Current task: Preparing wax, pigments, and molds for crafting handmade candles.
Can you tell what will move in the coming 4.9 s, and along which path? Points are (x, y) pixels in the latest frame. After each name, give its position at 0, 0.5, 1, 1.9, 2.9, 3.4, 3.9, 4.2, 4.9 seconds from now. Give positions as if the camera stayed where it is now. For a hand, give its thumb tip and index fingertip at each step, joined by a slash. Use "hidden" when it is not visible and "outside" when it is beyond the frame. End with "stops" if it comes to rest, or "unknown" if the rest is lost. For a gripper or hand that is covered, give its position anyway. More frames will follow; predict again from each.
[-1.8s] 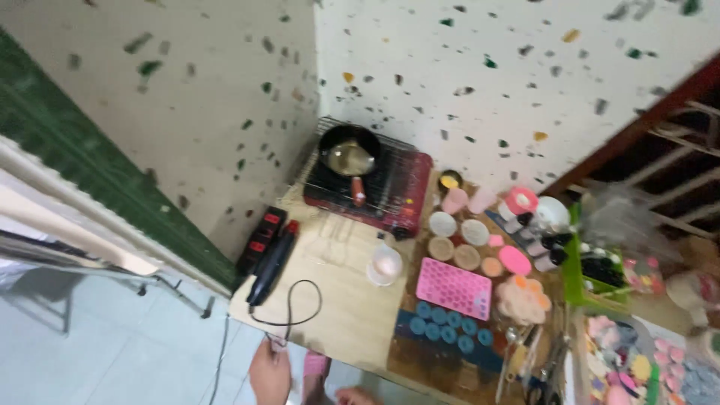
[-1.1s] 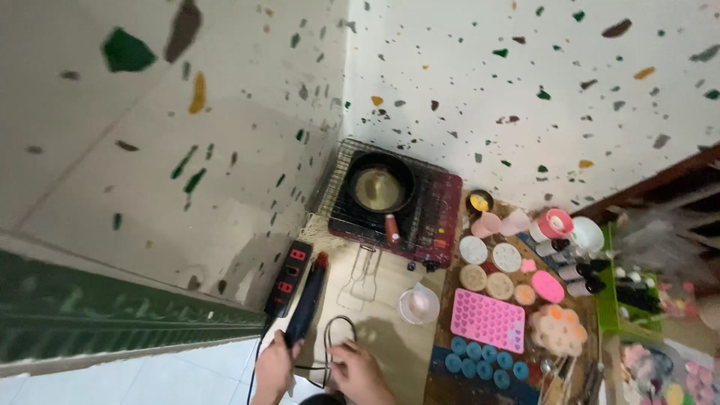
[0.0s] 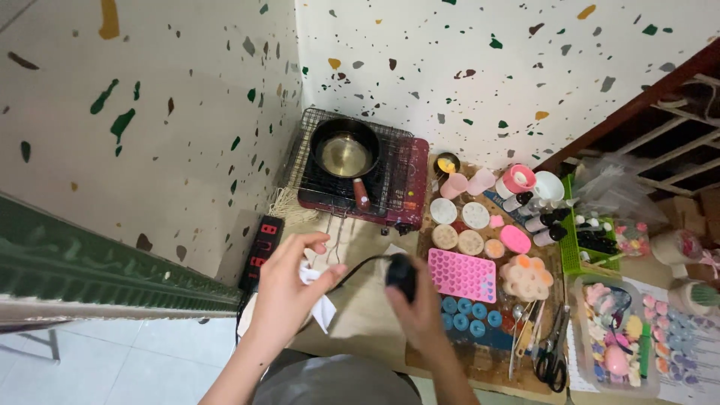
black heat gun with red nozzle: (401, 277) (428, 223) (419, 218) (417, 220) (414, 220) (417, 224) (436, 254) stops
white tissue: (317, 295) (320, 280) (316, 295) (308, 301) stops
left hand: (345, 273)/(333, 244) (311, 287)/(309, 259) (310, 298)/(314, 286) (303, 299)/(311, 292) (300, 301)/(306, 293) stops
right hand: (391, 289)/(405, 261) (425, 218)/(444, 199) (416, 212)/(435, 193) (412, 212)/(430, 193) (407, 211)/(425, 193) (408, 220)/(429, 200) (439, 256)/(462, 243) (435, 253)/(459, 239) (437, 258)/(459, 246)

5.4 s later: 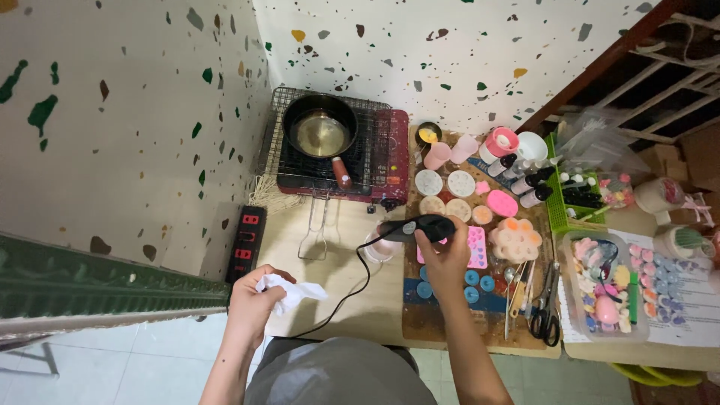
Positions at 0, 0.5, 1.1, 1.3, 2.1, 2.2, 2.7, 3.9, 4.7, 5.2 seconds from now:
black heat gun with red nozzle: (415, 230) (415, 231) (414, 232) (413, 231) (412, 231) (412, 231) (411, 234) (416, 229) (424, 242) (418, 228)

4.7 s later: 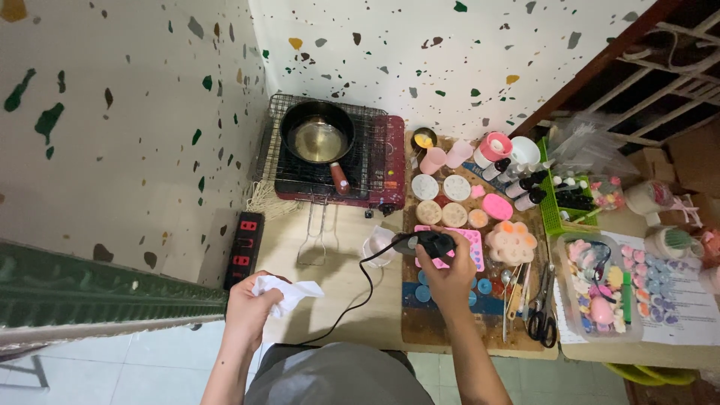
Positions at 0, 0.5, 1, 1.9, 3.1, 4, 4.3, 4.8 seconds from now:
black heat gun with red nozzle: (423, 244) (417, 230) (413, 229) (412, 231) (419, 254) (424, 253) (420, 252) (280, 307)
white tissue: (286, 294) (282, 294) (282, 293) (282, 294) (283, 295) (289, 295) (301, 310) hidden
left hand: (282, 296)/(287, 286) (278, 296)/(282, 286) (277, 295)/(282, 285) (277, 296)/(282, 286) (278, 298)/(283, 290) (282, 300)/(286, 280) (297, 309)/(303, 283) (291, 323)/(288, 314)
right hand: (419, 246)/(441, 230) (413, 232)/(436, 218) (408, 229)/(431, 215) (414, 233)/(437, 219) (434, 257)/(455, 253) (427, 263)/(454, 253) (423, 265)/(449, 253) (375, 313)/(381, 289)

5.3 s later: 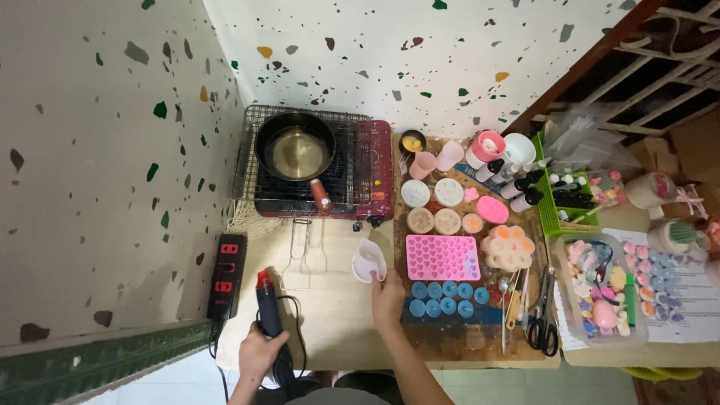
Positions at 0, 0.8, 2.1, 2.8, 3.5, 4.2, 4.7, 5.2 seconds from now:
black heat gun with red nozzle: (271, 323) (285, 299) stops
translucent plastic pouring cup: (370, 259) (451, 332) (440, 328) stops
left hand: (287, 334)/(266, 332) (296, 318)/(268, 313) (297, 315)/(272, 308) stops
right hand: (374, 274)/(383, 278) (463, 337)/(474, 339) (452, 332)/(458, 332) (453, 330)/(458, 327) (445, 329)/(449, 323) (447, 330)/(452, 327) (447, 328)/(450, 325) (450, 331)/(455, 329)

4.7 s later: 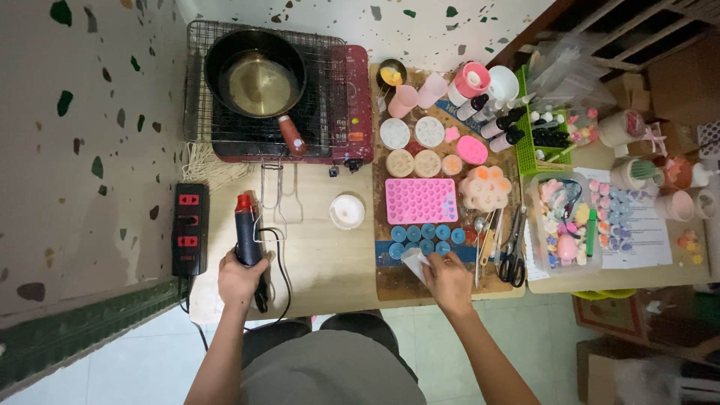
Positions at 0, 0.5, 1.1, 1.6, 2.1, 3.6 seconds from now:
black heat gun with red nozzle: (249, 246) (250, 247) (250, 246) (250, 247) (246, 248) (287, 290)
translucent plastic pouring cup: (415, 263) (418, 265) (418, 263) (434, 265) (405, 240) (388, 227)
left hand: (270, 258)/(240, 254) (269, 259)/(240, 253) (269, 258)/(241, 255) (268, 258)/(240, 253) (267, 254)/(234, 251) (382, 313)/(384, 284)
right hand: (425, 264)/(428, 261) (428, 266)/(433, 264) (426, 264)/(430, 261) (444, 266)/(451, 263) (419, 250)/(433, 240) (421, 333)/(424, 327)

